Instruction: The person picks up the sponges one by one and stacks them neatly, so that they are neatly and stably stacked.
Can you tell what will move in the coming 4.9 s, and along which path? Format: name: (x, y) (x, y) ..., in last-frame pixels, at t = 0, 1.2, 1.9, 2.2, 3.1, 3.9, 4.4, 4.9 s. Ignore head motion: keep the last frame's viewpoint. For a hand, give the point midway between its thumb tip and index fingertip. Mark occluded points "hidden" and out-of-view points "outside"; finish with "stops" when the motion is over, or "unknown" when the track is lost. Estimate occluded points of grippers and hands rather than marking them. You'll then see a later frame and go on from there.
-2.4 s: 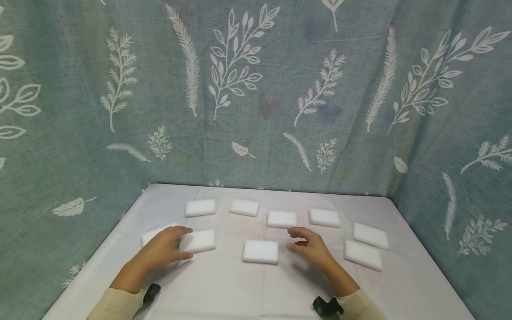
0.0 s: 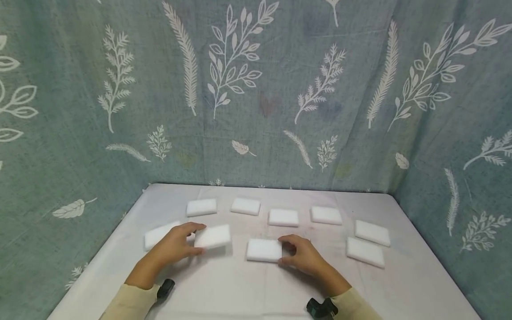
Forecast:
white rectangular sponge: (264, 250) (276, 259) (278, 263) (278, 263) (275, 266) (275, 262) stops
white rectangular sponge: (213, 236) (247, 246) (266, 250) (267, 250) (273, 252) stops
left hand: (197, 238) (231, 247) (250, 250) (252, 250) (258, 251) (256, 249) stops
right hand: (268, 250) (279, 257) (278, 256) (278, 256) (277, 252) stops

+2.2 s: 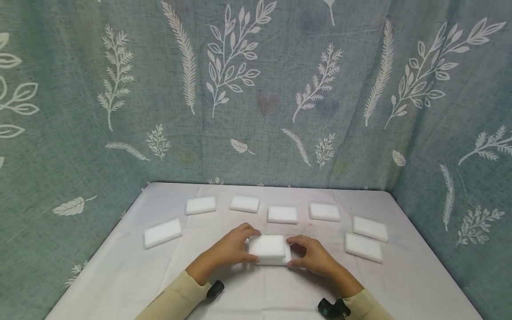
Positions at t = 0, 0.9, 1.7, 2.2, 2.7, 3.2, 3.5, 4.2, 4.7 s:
left hand: (251, 246) (257, 248) (256, 245) (254, 245) (253, 246) (243, 242) (221, 238) (160, 229) (147, 233)

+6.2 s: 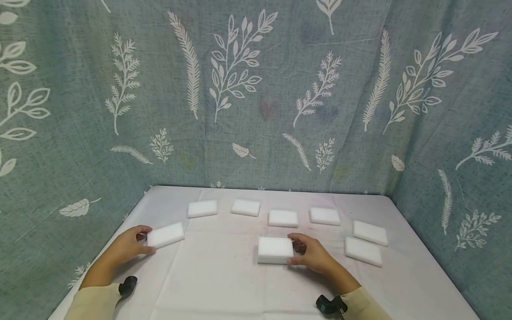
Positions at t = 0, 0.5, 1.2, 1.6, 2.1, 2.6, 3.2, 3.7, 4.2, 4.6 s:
white rectangular sponge: (166, 236) (168, 234) (182, 233) (193, 233) (208, 233) (218, 232) (228, 230) (239, 232) (249, 233) (255, 233)
left hand: (145, 240) (149, 238) (162, 236) (173, 234) (189, 233) (198, 232) (208, 230) (219, 232) (227, 232) (233, 233)

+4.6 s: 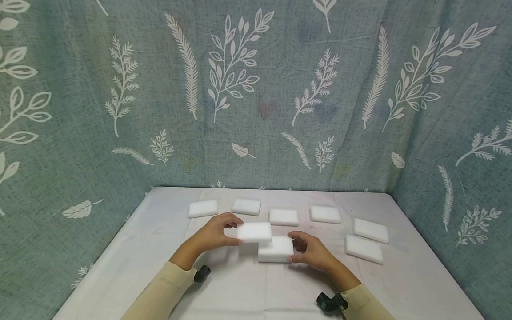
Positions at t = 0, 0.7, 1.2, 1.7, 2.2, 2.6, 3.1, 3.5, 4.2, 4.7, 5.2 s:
white rectangular sponge: (254, 232) (267, 237) (273, 237) (276, 241) stops
left hand: (234, 232) (247, 237) (252, 238) (255, 240) (256, 241) (256, 241) (256, 242) (256, 242) (256, 244) (249, 238) (230, 225)

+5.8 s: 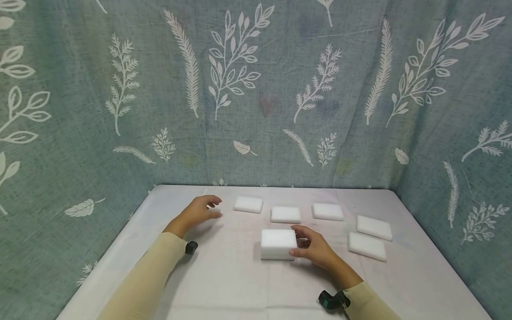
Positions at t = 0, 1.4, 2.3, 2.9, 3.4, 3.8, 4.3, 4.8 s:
white rectangular sponge: (211, 207) (205, 206) (205, 207) (208, 207) (217, 209) (223, 210) (234, 212) (249, 215)
left hand: (213, 207) (191, 207) (190, 208) (193, 207) (202, 210) (208, 212) (219, 215) (231, 218)

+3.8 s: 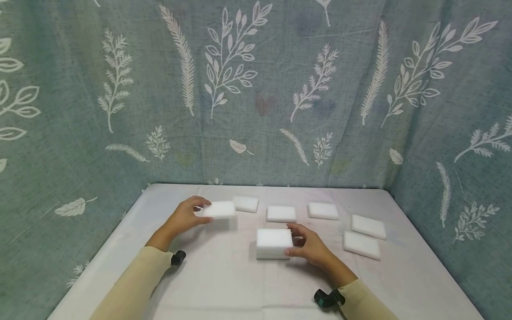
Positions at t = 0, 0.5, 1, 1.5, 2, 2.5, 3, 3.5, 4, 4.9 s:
white rectangular sponge: (219, 210) (230, 211) (244, 215) (255, 220) (262, 225) (267, 228) (273, 232) stops
left hand: (204, 211) (214, 214) (227, 218) (238, 223) (244, 227) (249, 230) (255, 234) stops

